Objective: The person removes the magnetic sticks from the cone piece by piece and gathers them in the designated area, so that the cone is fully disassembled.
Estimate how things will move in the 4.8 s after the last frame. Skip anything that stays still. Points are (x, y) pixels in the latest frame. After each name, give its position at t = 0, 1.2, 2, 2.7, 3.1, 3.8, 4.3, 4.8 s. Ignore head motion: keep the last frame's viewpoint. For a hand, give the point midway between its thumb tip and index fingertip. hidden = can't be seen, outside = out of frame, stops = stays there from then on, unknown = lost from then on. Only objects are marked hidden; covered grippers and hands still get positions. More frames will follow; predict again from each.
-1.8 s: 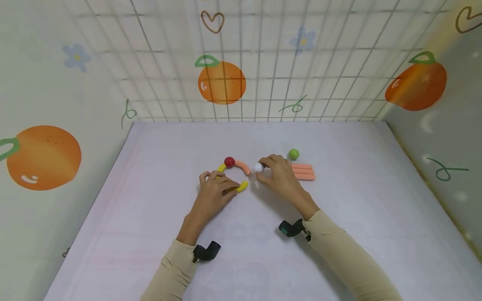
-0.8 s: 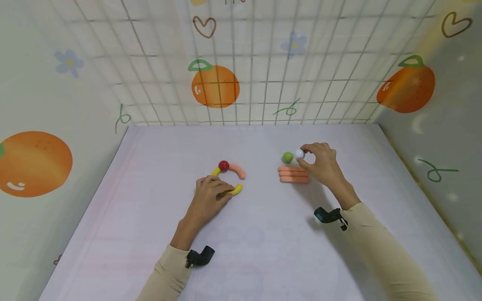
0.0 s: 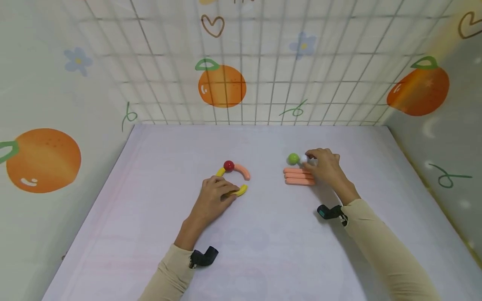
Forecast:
yellow curved magnetic stick: (241, 191) (240, 193) (250, 196) (285, 182) (295, 181) (301, 188) stops
red magnetic ball: hidden (226, 190) (226, 190) (227, 190) (227, 189) (227, 189) (227, 189) (238, 194)
right hand: (303, 159) (244, 191) (253, 196) (285, 183) (297, 183) (302, 189) (302, 190) (297, 191)

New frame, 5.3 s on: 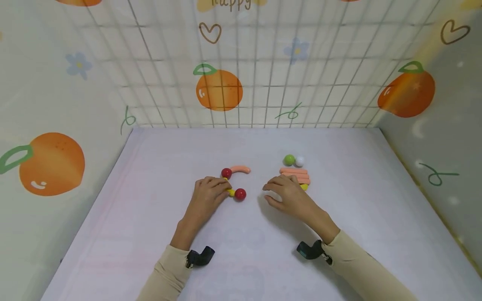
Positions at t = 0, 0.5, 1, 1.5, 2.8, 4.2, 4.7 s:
red magnetic ball: (240, 194) (244, 193) (247, 195) (276, 174) (303, 158) (310, 161) (310, 160)
right hand: (263, 194) (243, 194) (247, 197) (274, 178) (302, 160) (308, 162) (306, 161)

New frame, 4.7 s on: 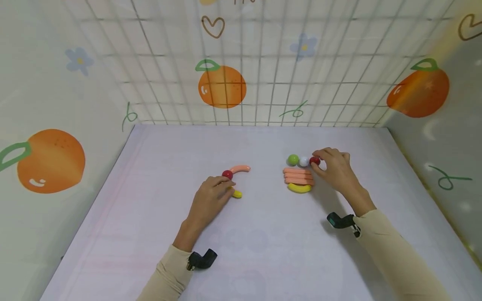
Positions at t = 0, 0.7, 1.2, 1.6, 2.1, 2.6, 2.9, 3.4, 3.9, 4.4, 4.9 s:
yellow curved magnetic stick: (236, 193) (240, 197) (240, 196) (240, 196) (242, 197) (247, 202) (258, 195) (279, 192) (297, 190) (300, 191) (299, 194)
red magnetic ball: (227, 175) (232, 183) stops
right hand: (311, 161) (273, 182) (245, 194) (243, 196) (244, 198) (248, 202) (260, 197) (281, 193) (298, 193) (304, 196) (302, 197)

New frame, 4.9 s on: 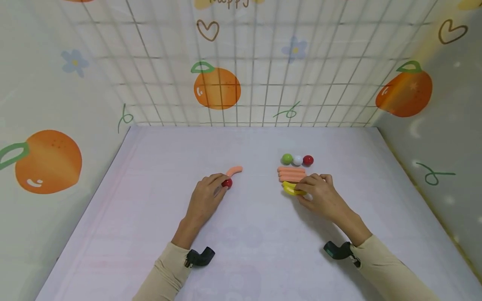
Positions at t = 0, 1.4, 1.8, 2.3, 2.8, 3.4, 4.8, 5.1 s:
red magnetic ball: (227, 182) (234, 191) (238, 193) (239, 192) (239, 194) (272, 171) (319, 160) (318, 160)
pink curved magnetic stick: (233, 170) (232, 175) (230, 178) (230, 181) stops
right hand: (295, 194) (276, 197) (252, 195) (238, 193) (238, 196) (270, 174) (317, 161) (316, 162)

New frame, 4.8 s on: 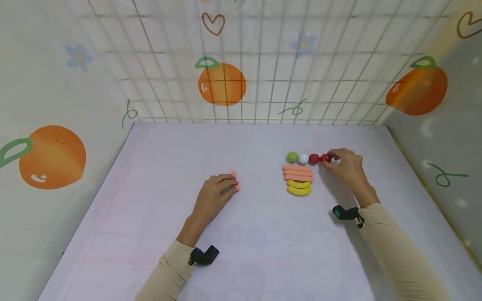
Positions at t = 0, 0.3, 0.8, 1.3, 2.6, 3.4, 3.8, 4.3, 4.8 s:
pink curved magnetic stick: (235, 181) (234, 181) (235, 184) (242, 188) (244, 188) (259, 184) (267, 185) (277, 186) (286, 187)
left hand: (236, 187) (236, 187) (232, 181) (235, 187) (240, 186) (254, 185) (259, 184) (269, 185) (277, 186)
right hand: (324, 160) (323, 161) (307, 164) (254, 185) (249, 190) (266, 188) (272, 190) (283, 191) (291, 191)

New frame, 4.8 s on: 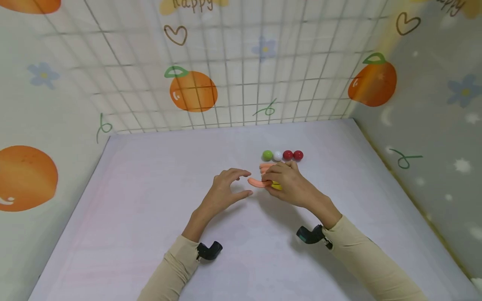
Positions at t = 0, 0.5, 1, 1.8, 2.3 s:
pink curved magnetic stick: (258, 184) (265, 185) (270, 185) (277, 185) (280, 185)
left hand: (250, 184) (257, 184) (262, 184) (270, 185) (273, 186)
right hand: (264, 187) (270, 188) (274, 189) (281, 188) (286, 189)

